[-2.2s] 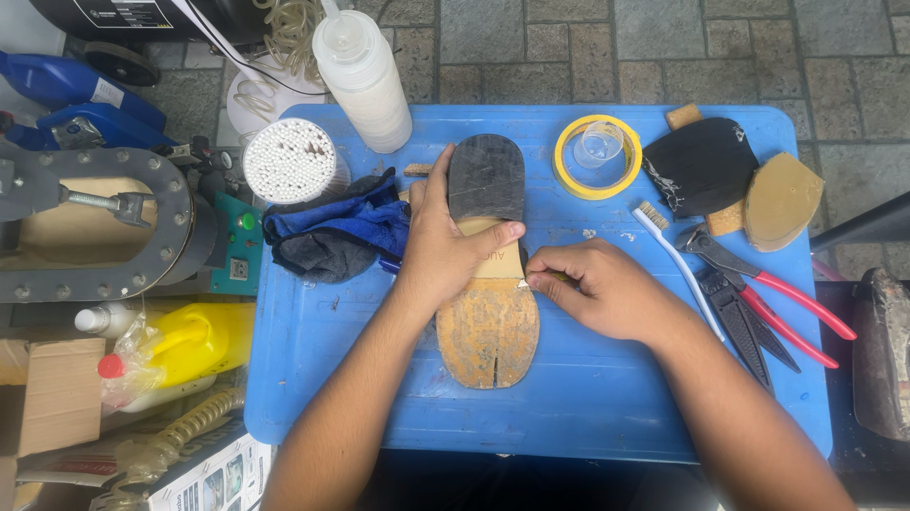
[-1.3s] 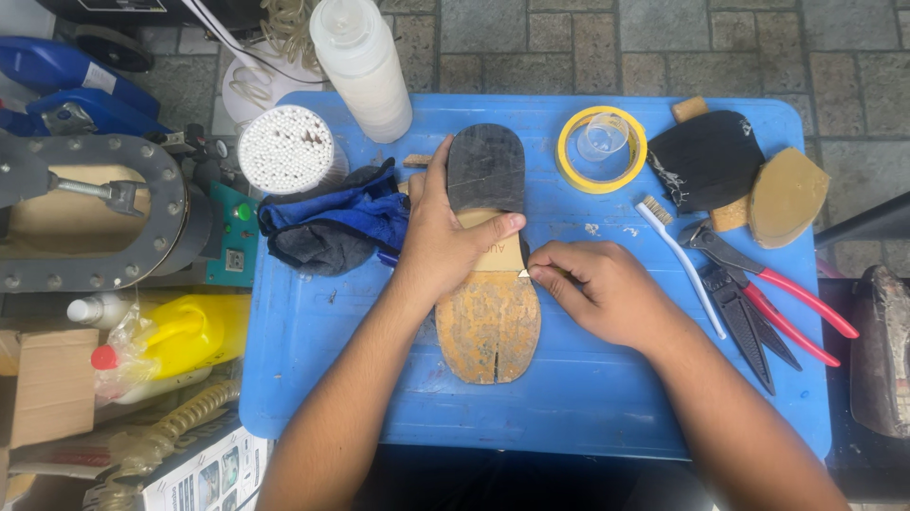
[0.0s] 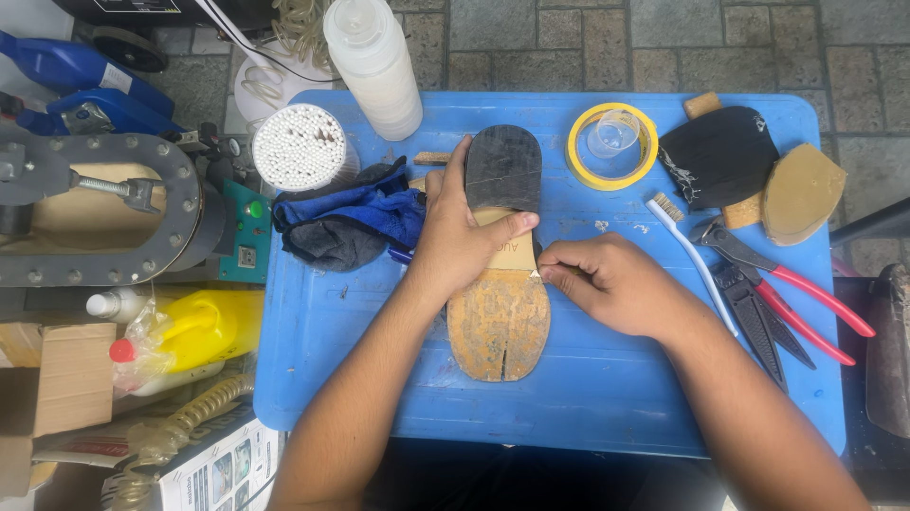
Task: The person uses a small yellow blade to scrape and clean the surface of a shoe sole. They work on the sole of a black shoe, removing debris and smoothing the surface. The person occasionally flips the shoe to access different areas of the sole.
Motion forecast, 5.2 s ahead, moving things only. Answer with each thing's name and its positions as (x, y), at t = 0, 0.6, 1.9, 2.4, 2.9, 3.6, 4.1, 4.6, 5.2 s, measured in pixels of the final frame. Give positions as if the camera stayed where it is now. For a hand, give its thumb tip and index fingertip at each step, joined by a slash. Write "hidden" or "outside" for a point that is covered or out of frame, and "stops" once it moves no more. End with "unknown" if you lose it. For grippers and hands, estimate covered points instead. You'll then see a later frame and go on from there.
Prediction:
black shoe with tan sole: (500, 253) (498, 250) (495, 230) (503, 214) (493, 215) (492, 218) (490, 216) (485, 219) (484, 221)
left hand: (538, 222)/(464, 137) (536, 222)/(464, 134) (517, 193)/(443, 124) (510, 214)/(511, 192) (517, 255)/(522, 229) (519, 236)/(509, 227) (515, 243)/(506, 237) (509, 244)/(495, 245) (510, 241)/(499, 239)
right hand: (545, 279)/(538, 274) (544, 277)/(538, 270) (533, 306)/(575, 267) (541, 278)/(585, 243) (525, 286)/(574, 251) (523, 293)/(573, 255) (523, 291)/(570, 254) (517, 303)/(557, 263) (518, 304)/(556, 260)

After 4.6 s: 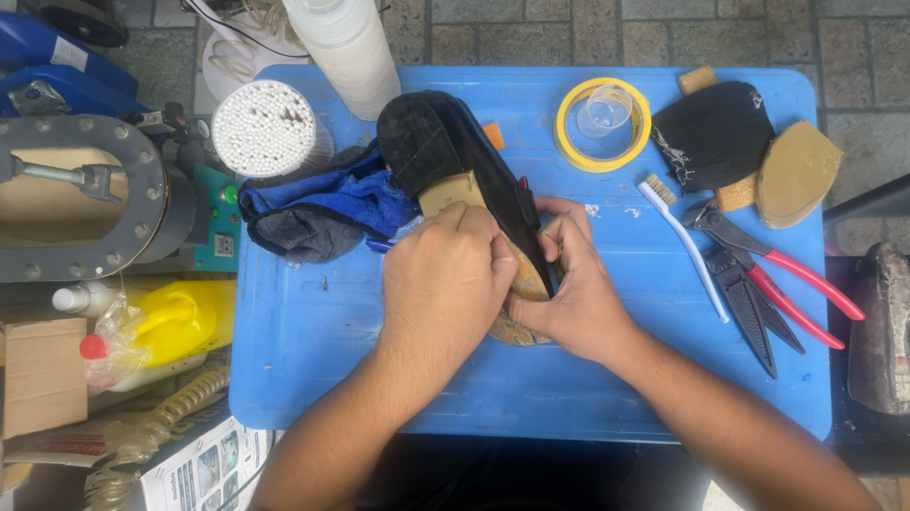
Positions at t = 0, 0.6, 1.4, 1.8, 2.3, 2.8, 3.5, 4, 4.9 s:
black shoe with tan sole: (472, 213) (471, 215) (468, 214) (469, 215) (476, 220) (476, 254) (476, 262) (492, 262) (490, 268)
small yellow blade: hidden hidden hidden hidden hidden (598, 230) (668, 171) (578, 221) hidden
blue and grey cloth: (321, 206) (321, 206) (321, 206) (321, 206) (321, 206) (297, 237) (282, 272) (301, 263) (301, 263)
left hand: (498, 240)/(484, 242) (499, 237)/(488, 235) (500, 240)/(485, 245) (509, 248)/(492, 239) (509, 236)/(496, 227) (523, 319)/(529, 215) (500, 315)/(498, 190) (526, 336)/(509, 200) (526, 338)/(515, 199)
right hand: (508, 300)/(549, 257) (509, 300)/(548, 254) (505, 303)/(549, 256) (510, 309)/(547, 257) (531, 287)/(573, 241) (562, 281)/(593, 231) (659, 179)/(646, 177) (584, 225)/(583, 214) (566, 233)/(555, 210)

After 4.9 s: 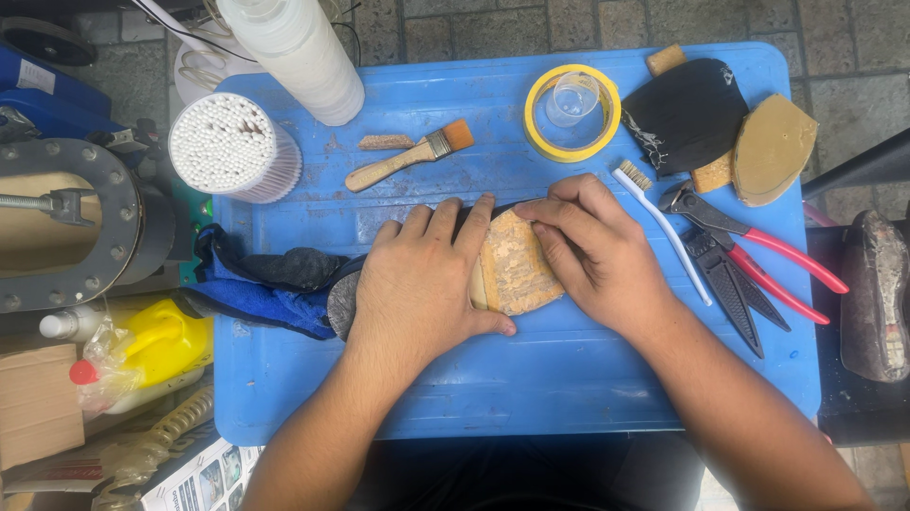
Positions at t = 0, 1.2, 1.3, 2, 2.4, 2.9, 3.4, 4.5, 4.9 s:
small yellow blade: hidden (543, 224) (545, 223) (550, 219) (590, 196) (563, 217) (537, 237) (548, 238) (541, 241)
left hand: (506, 341)/(483, 200) (506, 342)/(486, 202) (506, 342)/(487, 201) (507, 342)/(492, 199) (509, 309)/(480, 201) (493, 247)/(484, 237) (495, 266)/(482, 242) stops
right hand: (537, 232)/(523, 209) (541, 236)/(528, 215) (539, 235)/(526, 214) (540, 229)/(532, 205) (579, 198)/(572, 173) (559, 202)/(550, 187) (537, 247)/(529, 229) (536, 250)/(536, 235) (540, 246)/(538, 234)

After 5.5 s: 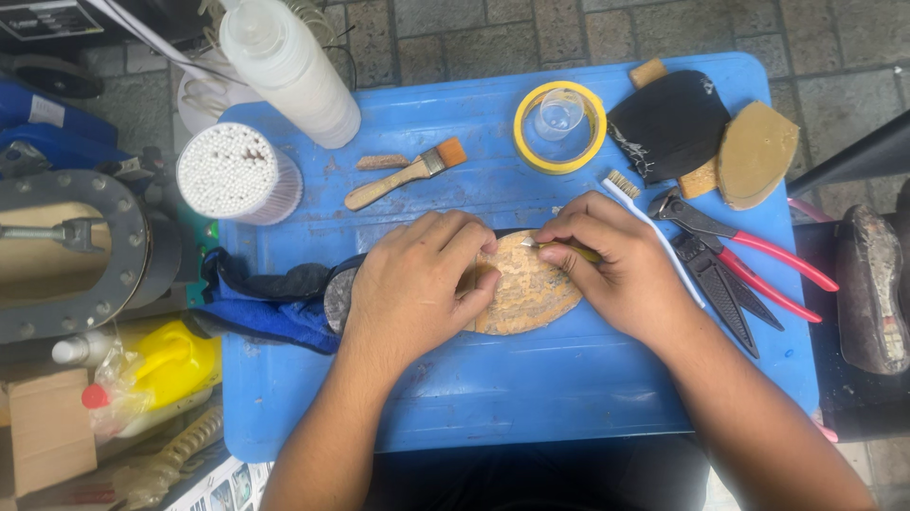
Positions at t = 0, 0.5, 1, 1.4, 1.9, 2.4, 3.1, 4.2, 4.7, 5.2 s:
small yellow blade: (560, 247) (539, 254) (523, 260) (531, 257) (527, 259) (528, 262) (528, 260) (521, 256) (528, 249) (526, 256)
right hand: (545, 257)/(544, 240) (546, 263)/(540, 244) (529, 273)/(525, 252) (538, 268)/(535, 249) (536, 272)/(532, 251) (543, 270)/(533, 254) (543, 269)/(532, 254) (535, 258)/(528, 244) (540, 254)/(535, 241) (538, 259)/(535, 245)

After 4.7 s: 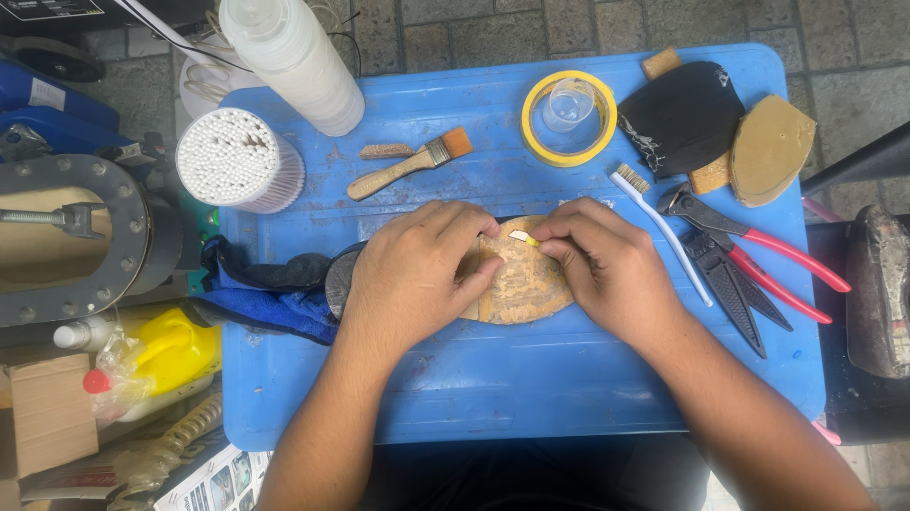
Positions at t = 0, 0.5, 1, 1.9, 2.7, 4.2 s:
small yellow blade: (532, 241) (530, 249) (546, 227) (588, 223) (591, 215) (541, 267)
left hand: (497, 264)/(485, 233) (497, 265)/(485, 235) (494, 265)/(482, 239) (517, 259)/(516, 225) (536, 263)/(534, 239) (502, 217)/(497, 205)
right hand: (544, 247)/(540, 233) (542, 252)/(540, 238) (559, 232)/(552, 212) (575, 226)/(578, 236) (578, 220)/(578, 225) (535, 276)/(554, 274)

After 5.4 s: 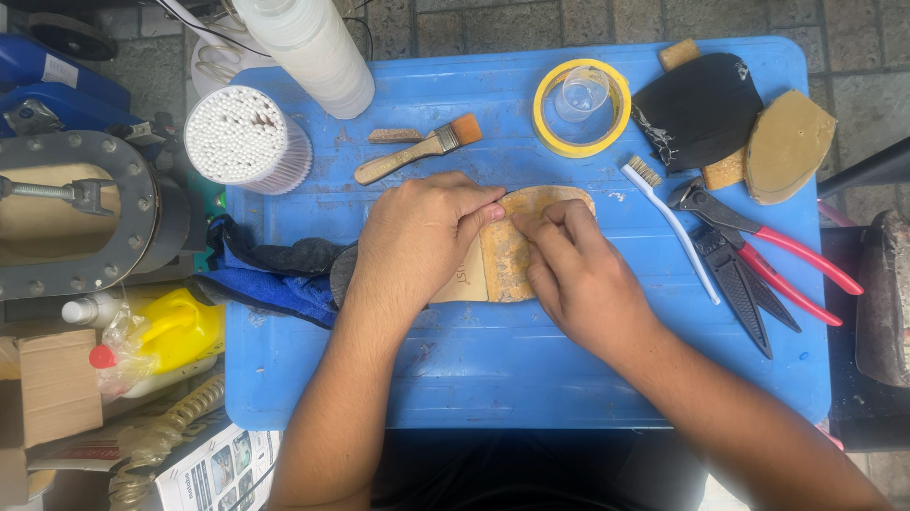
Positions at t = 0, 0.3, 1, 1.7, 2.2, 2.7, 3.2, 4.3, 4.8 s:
left hand: (504, 210)/(502, 195) (502, 211)/(502, 196) (496, 214)/(499, 197) (517, 250)/(515, 232) (533, 227)/(537, 211) (521, 221)/(505, 205) (499, 224)/(498, 199) (502, 212)/(501, 190) (501, 210)/(501, 190)
right hand: (533, 254)/(520, 215) (531, 249)/(523, 220) (527, 235)/(523, 216) (579, 196)/(570, 202) (577, 197)/(568, 205) (574, 198)/(566, 206) (564, 236)/(556, 203) (530, 248)/(523, 221) (534, 235)/(528, 211)

